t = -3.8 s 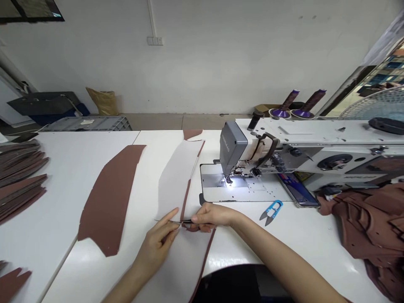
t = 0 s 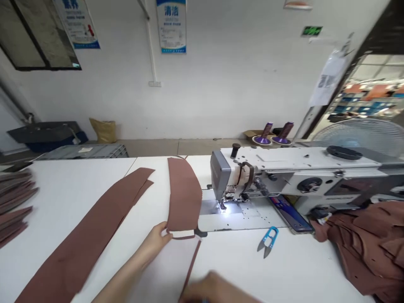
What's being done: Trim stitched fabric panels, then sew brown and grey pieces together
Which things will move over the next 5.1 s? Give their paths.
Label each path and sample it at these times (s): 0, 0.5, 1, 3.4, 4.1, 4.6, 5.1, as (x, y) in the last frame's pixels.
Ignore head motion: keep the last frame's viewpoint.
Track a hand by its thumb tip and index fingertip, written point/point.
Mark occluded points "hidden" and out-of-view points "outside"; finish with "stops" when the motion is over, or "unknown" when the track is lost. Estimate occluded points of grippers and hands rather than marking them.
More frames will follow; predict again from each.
blue thread snips with dark blades: (185, 239) (175, 257) (173, 259) (175, 249) (162, 200) (155, 175) (157, 179)
brown and grey fabric panel: (169, 271) (167, 302) outside (95, 220) (95, 220) (95, 220) (112, 195)
brown and grey fabric panel: (184, 194) (184, 194) (184, 194) (191, 224) (190, 260) (161, 231) (159, 214)
left hand: (176, 234)/(178, 228) (165, 259)/(172, 244) (167, 261)/(170, 237) (146, 201)/(152, 194) (179, 284)/(190, 255) (148, 209)/(150, 196) (134, 178)/(137, 170)
right hand: (181, 284)/(176, 293) (175, 249)/(185, 269) (178, 255)/(195, 264) (188, 254)/(184, 250) unknown

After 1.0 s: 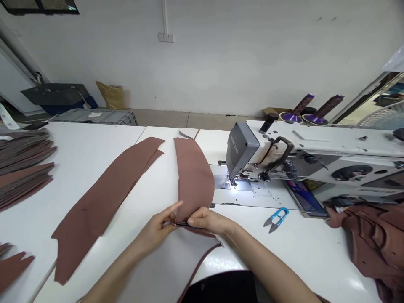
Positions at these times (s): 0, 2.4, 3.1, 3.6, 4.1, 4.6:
blue thread snips with dark blades: (184, 224) (183, 214) (172, 170) (166, 145) (167, 150) (164, 152)
brown and grey fabric panel: (170, 265) (108, 181) (108, 181) (108, 181) (123, 160) (122, 163)
brown and grey fabric panel: (193, 177) (202, 196) (198, 225) (171, 198) (169, 183) (169, 183)
left hand: (177, 224)/(179, 204) (156, 169)/(162, 164) (186, 241)/(197, 221) (158, 177)/(160, 166) (144, 147)/(147, 138) (154, 155)/(156, 154)
right hand: (189, 222)/(204, 230) (195, 219)/(192, 216) unknown

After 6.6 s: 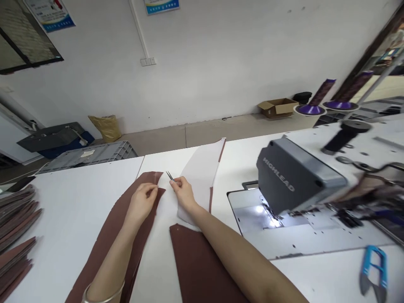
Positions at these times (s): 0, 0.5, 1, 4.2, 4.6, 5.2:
blue thread snips with dark blades: (172, 178) (197, 214) (252, 293) hidden outside outside
brown and grey fabric panel: (110, 236) (94, 302) (94, 302) hidden hidden hidden
brown and grey fabric panel: (202, 269) outside outside hidden hidden hidden
brown and grey fabric panel: (201, 177) (201, 177) (201, 177) outside outside outside
left hand: (158, 192)/(159, 192) (211, 274)/(212, 261) outside (218, 285)/(215, 277) outside outside

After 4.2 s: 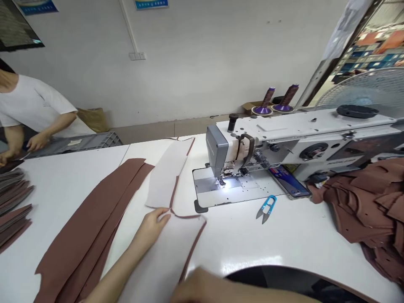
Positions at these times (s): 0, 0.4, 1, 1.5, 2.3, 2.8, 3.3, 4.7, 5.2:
blue thread snips with dark blades: hidden (179, 236) (176, 239) (178, 243) (182, 244) (186, 247) (183, 248) (194, 199) (165, 246)
brown and grey fabric panel: (163, 257) (171, 284) (171, 282) (170, 285) (166, 288) (165, 290) (164, 285) hidden (85, 227)
brown and grey fabric panel: (167, 174) (167, 174) (167, 174) (167, 174) (167, 174) (167, 174) (167, 174) (178, 182) (158, 217)
left hand: (170, 213)/(171, 213) (166, 246)/(170, 246) (166, 245)/(172, 238) (168, 247)/(175, 241) (166, 249)/(173, 244) (169, 249)/(175, 251) (169, 251)/(177, 250) unknown

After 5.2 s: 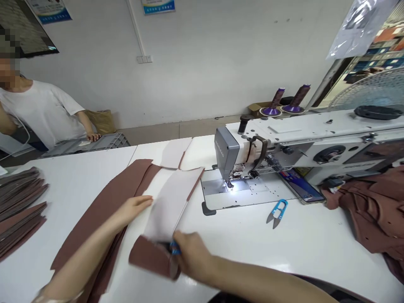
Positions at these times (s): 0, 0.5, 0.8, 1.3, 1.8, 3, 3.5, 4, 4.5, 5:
blue thread snips with dark blades: (174, 247) (181, 241) (186, 236) (190, 245) (183, 246) (197, 193) (171, 245) (193, 299) (188, 239) (186, 241)
brown and grey fabric panel: (167, 219) (170, 266) (176, 292) (176, 283) (171, 275) hidden (93, 230) stops
brown and grey fabric panel: (174, 154) (174, 154) (174, 154) (174, 154) (174, 154) (184, 200) (159, 236) (163, 256) (176, 280) (178, 281)
left hand: (152, 201)/(153, 199) (175, 216)/(175, 212) (173, 253)/(176, 255) (174, 254)/(174, 239) (173, 250)/(179, 246) unknown
right hand: (178, 254)/(174, 244) outside (187, 234)/(196, 251) (188, 238)/(192, 259) (187, 246)/(199, 258) (193, 200)/(197, 202) (169, 251)/(170, 250) outside (191, 233)/(197, 256) (190, 240)/(197, 254)

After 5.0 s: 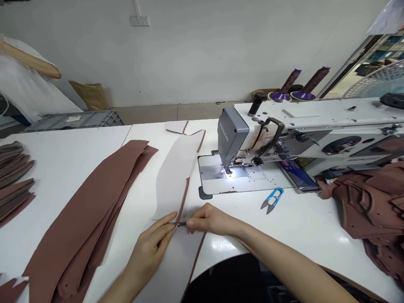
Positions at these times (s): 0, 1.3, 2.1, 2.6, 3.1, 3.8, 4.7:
blue thread snips with dark blades: (182, 224) (200, 176) (190, 199) (181, 218) (180, 224) (195, 192) (194, 176)
brown and grey fabric panel: (174, 263) (90, 143) (86, 208) stops
brown and grey fabric panel: (176, 174) (183, 179) (161, 222) (169, 260) (171, 265) (177, 259) (79, 149)
brown and grey fabric panel: (179, 127) (179, 127) (179, 127) (179, 127) (179, 127) (179, 127) (179, 184)
left hand: (171, 231)/(178, 227) (34, 148)/(32, 155) (182, 174)/(181, 177) (170, 226)/(172, 224) (167, 230)/(164, 212) (171, 223)/(169, 218) (26, 164)/(28, 171)
right hand: (187, 223)/(193, 235) (194, 183)/(198, 185) unknown

